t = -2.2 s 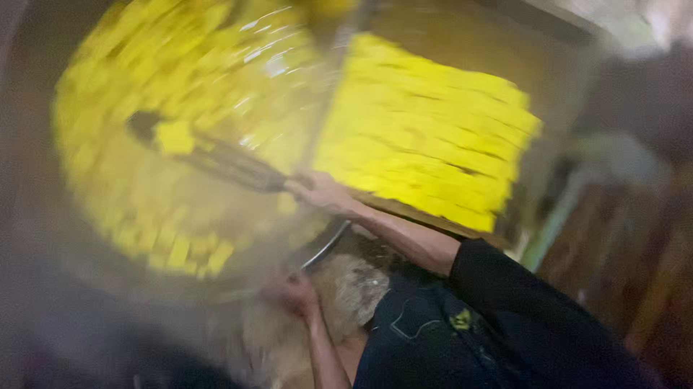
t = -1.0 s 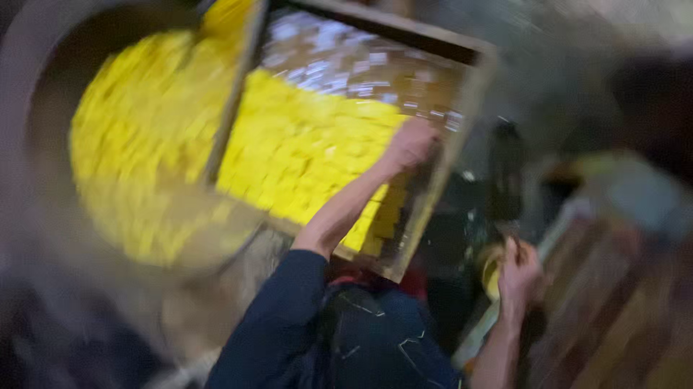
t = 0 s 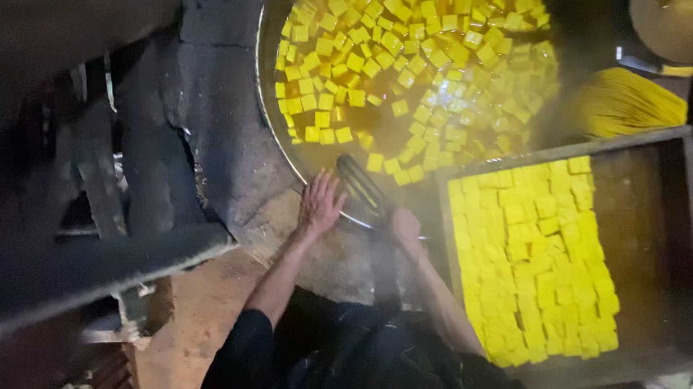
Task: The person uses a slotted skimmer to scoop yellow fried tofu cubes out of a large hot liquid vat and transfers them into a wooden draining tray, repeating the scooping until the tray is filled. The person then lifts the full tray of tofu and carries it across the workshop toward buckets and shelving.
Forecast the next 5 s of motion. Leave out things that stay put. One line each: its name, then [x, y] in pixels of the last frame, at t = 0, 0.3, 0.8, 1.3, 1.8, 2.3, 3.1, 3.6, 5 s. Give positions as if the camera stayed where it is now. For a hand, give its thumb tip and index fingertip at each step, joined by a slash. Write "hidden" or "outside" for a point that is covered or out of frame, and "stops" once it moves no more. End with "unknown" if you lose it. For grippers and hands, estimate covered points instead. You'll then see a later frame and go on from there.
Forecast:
black slotted skimmer: [366, 192] [331, 140] [374, 123] [401, 116] [542, 115] [602, 232] [616, 188] [380, 152] [334, 124]
scoop of yellow tofu cubes: hidden [329, 112] [372, 99] [408, 98] [540, 75] [584, 197] [606, 200] stops
left hand: [349, 187]/[338, 166] [344, 190]/[334, 171] [341, 203]/[333, 186] [336, 205]/[329, 187] [385, 222]/[383, 201] [458, 249]/[465, 225] [417, 209]/[412, 182] [351, 198]/[334, 172] [350, 214]/[337, 192]
right hand: [377, 204]/[390, 209] [327, 148]/[331, 157] [375, 159]/[384, 160] [391, 136]/[391, 142] [512, 178]/[512, 176] [598, 276]/[603, 282] [571, 253]/[569, 248] [387, 178]/[391, 190] [343, 141]/[356, 145]

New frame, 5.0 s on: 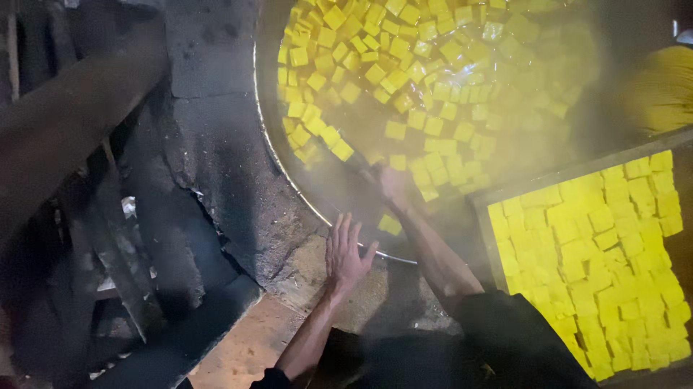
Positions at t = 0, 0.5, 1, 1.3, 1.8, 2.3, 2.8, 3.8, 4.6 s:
black slotted skimmer: [344, 152] [380, 166] [375, 115] [381, 92] [649, 279] outside outside [411, 198] [362, 149]
scoop of yellow tofu cubes: [328, 136] [371, 149] [362, 94] [371, 65] [650, 257] [673, 281] [681, 287] hidden hidden
left hand: [375, 243]/[358, 221] [373, 246]/[358, 225] [371, 243]/[355, 224] [361, 243]/[347, 221] [379, 232]/[370, 215] [596, 258]/[614, 244] [664, 257]/outside [396, 252]/[380, 231] [396, 264]/[385, 246]
right hand: [357, 170]/[371, 169] [384, 180]/[399, 182] [378, 129]/[392, 130] [402, 144]/[400, 146] [652, 332]/[655, 330] [690, 349]/outside outside [430, 223]/[437, 228] [368, 163]/[382, 160]

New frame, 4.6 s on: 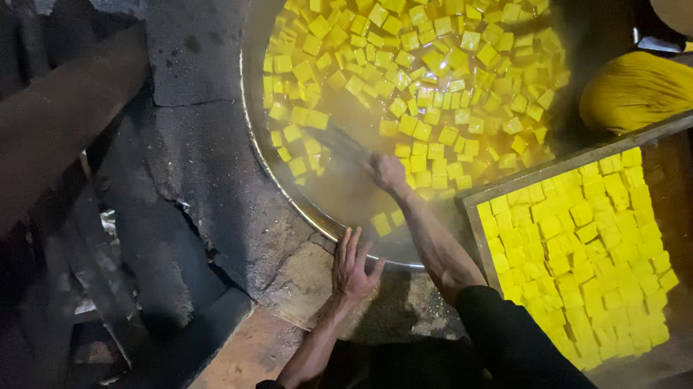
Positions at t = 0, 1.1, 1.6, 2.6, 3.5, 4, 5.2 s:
black slotted skimmer: [344, 144] [397, 135] [602, 243] outside [491, 207] [388, 185] [396, 166]
scoop of yellow tofu cubes: hidden [406, 117] [612, 222] [653, 301] hidden hidden hidden
left hand: [383, 258]/[371, 241] [371, 260]/[359, 244] [353, 250]/[344, 242] [661, 349]/outside [364, 204]/[341, 189] [389, 250]/[369, 225] [380, 258]/[368, 238]
right hand: [351, 157]/[365, 155] [386, 167]/[382, 179] [591, 307]/[583, 301] outside [509, 279]/[501, 273] [395, 199]/[402, 203] [405, 187]/[411, 186]

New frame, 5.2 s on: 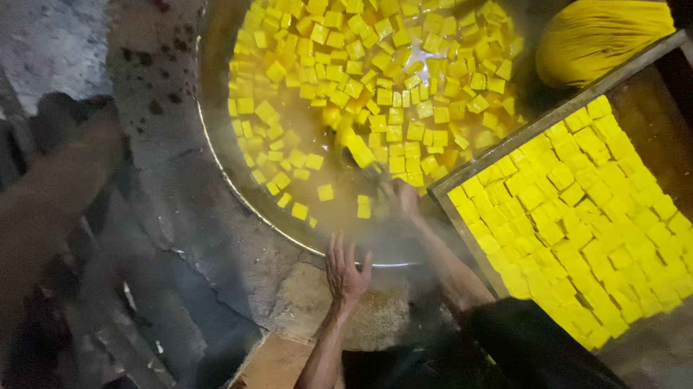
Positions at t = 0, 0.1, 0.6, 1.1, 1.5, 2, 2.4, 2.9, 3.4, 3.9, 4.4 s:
black slotted skimmer: [366, 162] [344, 140] [471, 95] [644, 149] [646, 178] [542, 118] [366, 181] [305, 129] [386, 152] [352, 118] [420, 97]
scoop of yellow tofu cubes: [356, 146] [337, 124] [472, 76] [641, 127] [636, 138] [628, 120] stops
scoop of yellow tofu cubes: hidden hidden hidden hidden hidden hidden hidden [292, 111] [381, 140] [343, 100] [405, 69]
left hand: [369, 255]/[353, 238] [366, 253]/[351, 237] [345, 240]/[332, 226] [516, 150]/[528, 135] [620, 106]/[648, 92] [354, 183]/[348, 160] [359, 237]/[343, 217] [368, 247]/[355, 233] [368, 249]/[358, 236] [366, 250]/[354, 235] [343, 246]/[330, 237]
right hand: [378, 181]/[386, 178] [362, 169]/[369, 170] [500, 173]/[496, 169] [656, 202]/[668, 204] [650, 228]/[661, 228] [549, 207]/[547, 204] [384, 199]/[394, 201] [327, 157]/[333, 160] [393, 167]/[409, 166] [363, 138]/[374, 141] [451, 168]/[447, 166]

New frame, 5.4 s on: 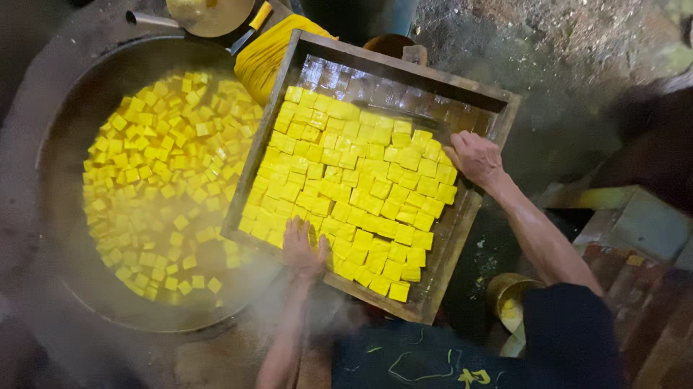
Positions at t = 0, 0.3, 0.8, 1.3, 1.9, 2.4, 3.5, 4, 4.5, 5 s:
black slotted skimmer: [406, 119] [398, 122] [197, 238] [165, 232] [189, 221] [142, 199] [487, 119] [467, 117] [207, 245] [173, 242]
scoop of yellow tofu cubes: hidden hidden hidden [142, 232] [169, 217] [117, 188] [438, 131] hidden hidden hidden
left hand: [324, 237]/[307, 222] [325, 240]/[312, 224] [190, 285]/[171, 285] [226, 292]/[206, 288] [229, 296]/[212, 292] [231, 306]/[215, 302] [406, 119]/[404, 99] [410, 198]/[409, 184] [209, 293]/[208, 294] [250, 291]/[228, 286]
right hand: [444, 145]/[455, 138] [440, 144]/[450, 136] [235, 248]/[248, 245] [178, 240]/[192, 232] [205, 233]/[221, 228] [199, 220]/[207, 218] [528, 159]/[547, 155] [502, 171]/[516, 167] [245, 251]/[260, 247] [183, 245]/[200, 234]

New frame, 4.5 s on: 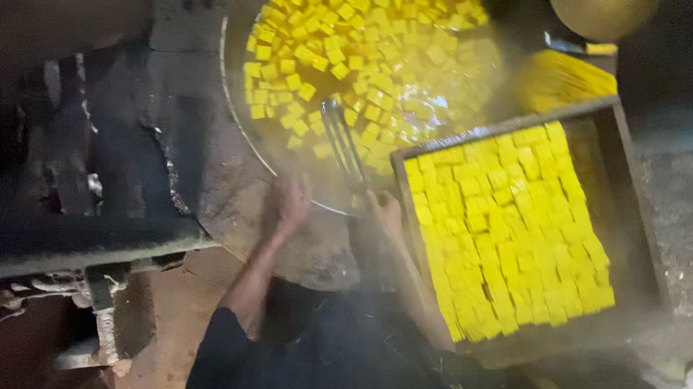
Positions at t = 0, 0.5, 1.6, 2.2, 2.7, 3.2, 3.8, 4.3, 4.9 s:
black slotted skimmer: [344, 149] [312, 108] [339, 81] [522, 148] [586, 188] [611, 155] [356, 161] [322, 121] [333, 131]
scoop of yellow tofu cubes: hidden [296, 86] [335, 67] [518, 130] [569, 162] [577, 159] [589, 156] stops
scoop of yellow tofu cubes: hidden hidden hidden hidden hidden hidden hidden [321, 103] [327, 123]
left hand: [304, 180]/[297, 176] [330, 213]/[316, 188] [326, 226]/[316, 208] [401, 242]/[404, 217] [426, 256]/[431, 226] [439, 255]/[441, 225] [325, 197]/[307, 170] [329, 212]/[315, 188] [329, 213]/[318, 193]
right hand: [367, 189]/[372, 195] [318, 120]/[335, 126] [348, 100]/[356, 112] [521, 207]/[522, 210] [596, 222]/[608, 230] [587, 208]/[599, 209] [363, 183]/[370, 186] [324, 130]/[329, 145] [339, 149]/[353, 154]

